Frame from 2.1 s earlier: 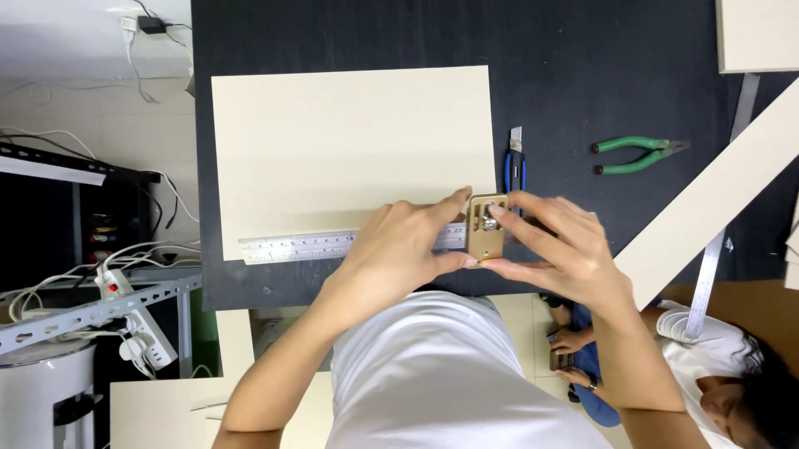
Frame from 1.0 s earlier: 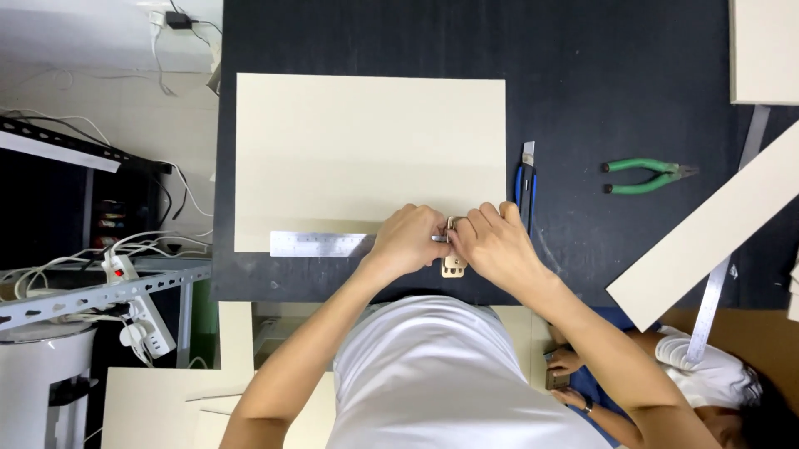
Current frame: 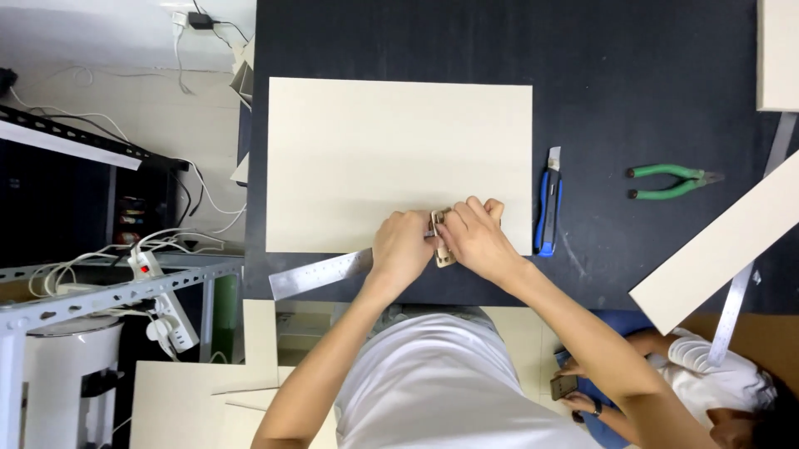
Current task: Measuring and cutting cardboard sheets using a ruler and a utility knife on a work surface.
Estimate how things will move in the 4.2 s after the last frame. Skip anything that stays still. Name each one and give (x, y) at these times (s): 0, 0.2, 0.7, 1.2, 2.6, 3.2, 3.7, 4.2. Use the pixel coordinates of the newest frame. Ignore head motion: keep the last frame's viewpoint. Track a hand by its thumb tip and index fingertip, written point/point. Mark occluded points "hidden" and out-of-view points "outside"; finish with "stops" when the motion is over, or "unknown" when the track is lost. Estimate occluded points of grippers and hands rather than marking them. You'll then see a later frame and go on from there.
large cream cardboard sheet: (399, 167) (399, 167) (399, 167) (399, 167) (392, 199) (335, 108) (313, 136) (308, 140)
short steel ruler with wooden stop: (392, 252) (364, 250) (320, 240) (296, 281) (224, 131) (219, 51) (256, 27) (252, 28)
left hand: (436, 240)/(427, 236) (406, 235)/(397, 230) (328, 244)/(335, 228) (289, 295)/(310, 272) (195, 172)/(203, 164) (191, 75)/(179, 59) (226, 23)/outside (220, 25)/(228, 8)
right hand: (440, 227)/(454, 233) (407, 220)/(423, 228) (362, 240)/(343, 250) (325, 283)/(301, 298) (382, 124)/(400, 113) (403, 75)/(415, 64) (381, 135)/(393, 122) (381, 133)/(392, 119)

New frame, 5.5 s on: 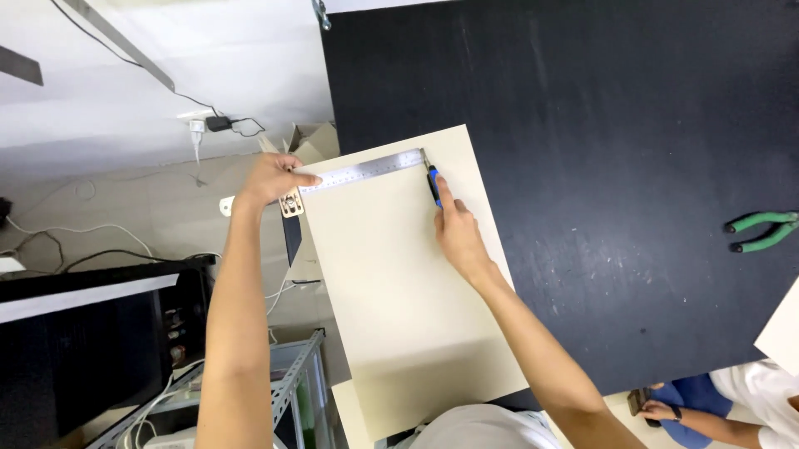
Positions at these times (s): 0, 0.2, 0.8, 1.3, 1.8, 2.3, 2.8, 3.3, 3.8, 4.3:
large cream cardboard sheet: (412, 277) (412, 277) (414, 285) (409, 294) (404, 279) (404, 279) (414, 290) (455, 284) (455, 284) (461, 286)
short steel ruler with wooden stop: (331, 181) (326, 180) (333, 218) (381, 385) (372, 363) (370, 361) (391, 393) (406, 363) (612, 275) (666, 266)
blue utility knife: (437, 190) (434, 178) (504, 247) (539, 333) (506, 363) (489, 386) (577, 338) (659, 341) outside hidden
left hand: (313, 180)/(306, 177) (315, 180)/(305, 177) (335, 220)/(303, 172) (377, 392)/(332, 332) (366, 373)/(339, 334) (365, 369)/(339, 344) (394, 406)/(370, 366) (389, 376)/(367, 346) (606, 301)/(608, 274) (530, 335)/(533, 292)
right hand: (443, 214)/(439, 178) (444, 206)/(434, 172) (494, 278)/(509, 274) (511, 360)/(527, 348) (499, 392)/(516, 361) (492, 416)/(492, 372) (545, 351)/(553, 350) (635, 361)/(644, 363) outside unknown

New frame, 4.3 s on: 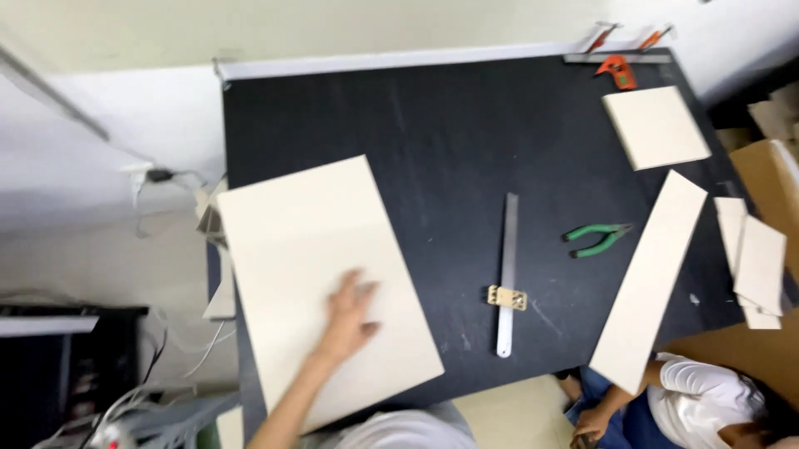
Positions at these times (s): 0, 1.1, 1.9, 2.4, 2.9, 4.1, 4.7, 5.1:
large cream cardboard sheet: (327, 289) (335, 257) stops
blue utility knife: hidden (420, 332) (417, 337) (418, 339) (421, 338) (422, 325) (328, 161) (368, 243)
long steel ruler: hidden (339, 241) (355, 245) stops
left hand: (377, 325)/(377, 285) (354, 315)/(335, 262) (383, 305)/(353, 241) (387, 303)/(354, 239) (388, 304)/(372, 237) (387, 304)/(355, 236) stops

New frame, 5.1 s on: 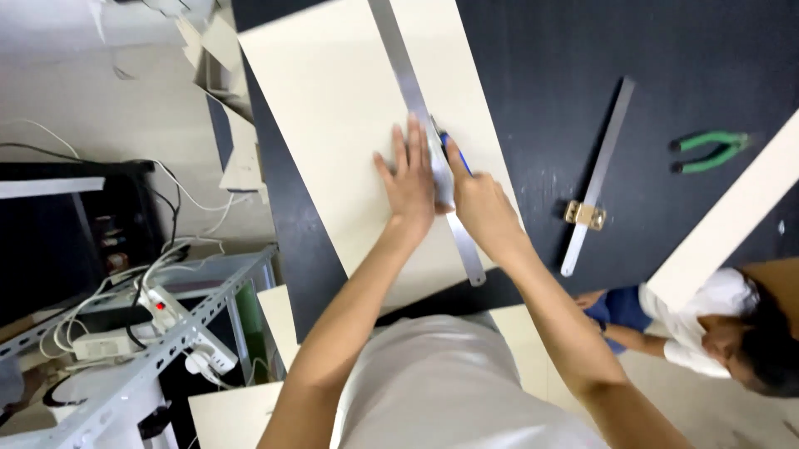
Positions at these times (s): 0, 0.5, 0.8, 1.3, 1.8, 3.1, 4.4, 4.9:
blue utility knife: (451, 150) (511, 310) (451, 63) (411, 9) (419, 69) (401, 22) (398, 19) (470, 224)
right hand: (464, 188)/(451, 144) (525, 335)/(517, 296) (456, 110)/(462, 60) (417, 39)/outside (440, 101)/(420, 56) (412, 53)/(402, 10) (409, 52)/(400, 6) (479, 255)/(468, 216)

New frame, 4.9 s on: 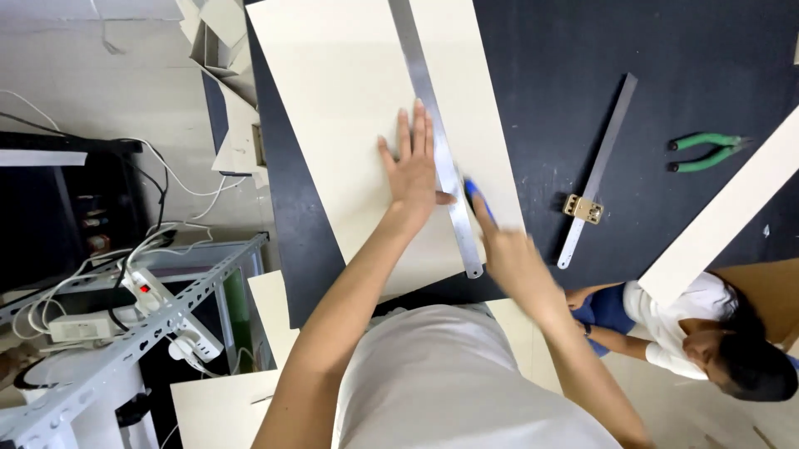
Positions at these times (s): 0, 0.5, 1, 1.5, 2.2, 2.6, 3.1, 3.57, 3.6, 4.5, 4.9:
large cream cardboard sheet: (390, 131) (390, 131) (390, 131) (390, 131) (390, 131) (390, 131) (387, 168) (372, 162) (365, 158) (391, 200) (391, 200)
short steel ruler with wooden stop: (597, 171) (597, 171) (597, 171) (597, 171) (597, 171) (597, 171) (597, 171) (597, 171) (597, 171) (551, 152) (334, 138)
blue utility knife: (476, 203) (521, 203) outside (449, 97) (518, 142) (744, 228) (442, 215) (549, 224) (557, 226) (576, 212) (446, 225)
long steel ruler: (433, 125) (433, 125) (433, 125) (433, 125) (431, 148) (429, 148) (426, 150) (467, 155) (475, 157) (530, 194) (530, 194)
cream cardboard strip: hidden hidden hidden hidden (462, 112) (671, 169) (662, 193) stops
left hand: (448, 203)/(427, 117) (446, 202)/(426, 116) (447, 206)/(425, 118) (448, 205)/(428, 120) (449, 214)/(423, 134) (396, 136)/(366, 71) (322, 82)/(285, 22) (276, 68)/(232, 26) (263, 67)/(218, 29) (336, 258)/(280, 243) (328, 202)/(319, 186)
right hand: (483, 234)/(474, 196) (532, 238)/(517, 204) (418, 32)/outside (461, 137)/(450, 100) (493, 181)/(521, 174) (679, 235)/(699, 242) (443, 251)/(466, 229) (514, 252)/(538, 246) (519, 254)/(543, 249) (514, 242)/(537, 234) (417, 266)/(427, 243)

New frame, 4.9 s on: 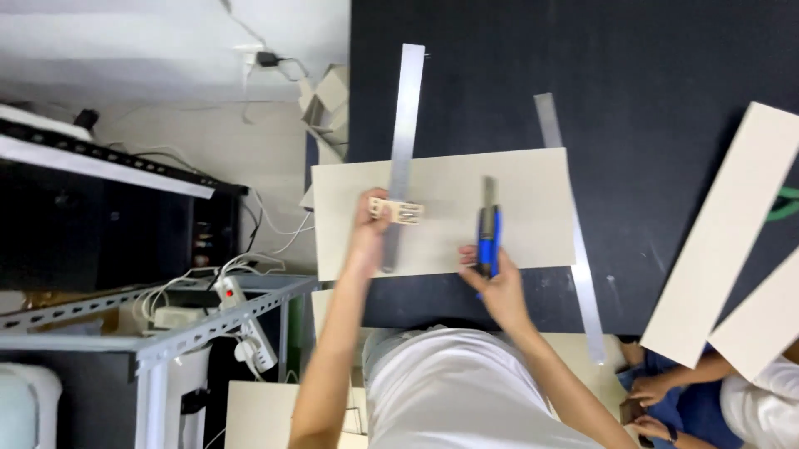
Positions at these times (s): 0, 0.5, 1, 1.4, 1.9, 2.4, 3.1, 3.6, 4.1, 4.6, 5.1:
large cream cardboard sheet: (442, 212) (437, 214) (423, 208) (423, 208) (423, 208) (435, 212) (445, 212) (445, 212) (445, 212) (445, 212) (454, 214)
short steel ruler with wooden stop: (402, 160) (336, 188) (337, 181) (337, 182) (334, 182) (337, 246) (344, 253) (342, 255) (447, 253) (662, 262) (662, 262)
blue utility knife: (488, 234) (514, 218) (482, 204) (427, 205) (426, 211) (485, 225) (442, 277) (509, 286) (657, 314) (719, 353) (596, 285)
long steel ruler: (572, 228) (572, 228) (572, 228) (572, 228) (572, 228) (572, 228) (572, 228) (572, 228) (590, 220) (717, 185) (515, 189)
left hand: (391, 205)/(386, 192) (320, 188)/(309, 179) (330, 179)/(331, 163) (330, 178)/(330, 165) (330, 180)/(331, 167) (337, 243)/(315, 192) (341, 251)/(327, 225) (341, 252)/(325, 224) (433, 270)/(441, 253) (588, 295)/(619, 265) (376, 291)/(367, 219)
right hand: (460, 269)/(471, 250) (482, 240)/(491, 233) (470, 224)/(479, 220) (428, 233)/(431, 198) (428, 238)/(431, 206) (480, 242)/(499, 216) (442, 308)/(446, 278) (496, 312)/(522, 288) (621, 324)/(646, 331) (662, 332)/(681, 345) (552, 302)/(567, 296)

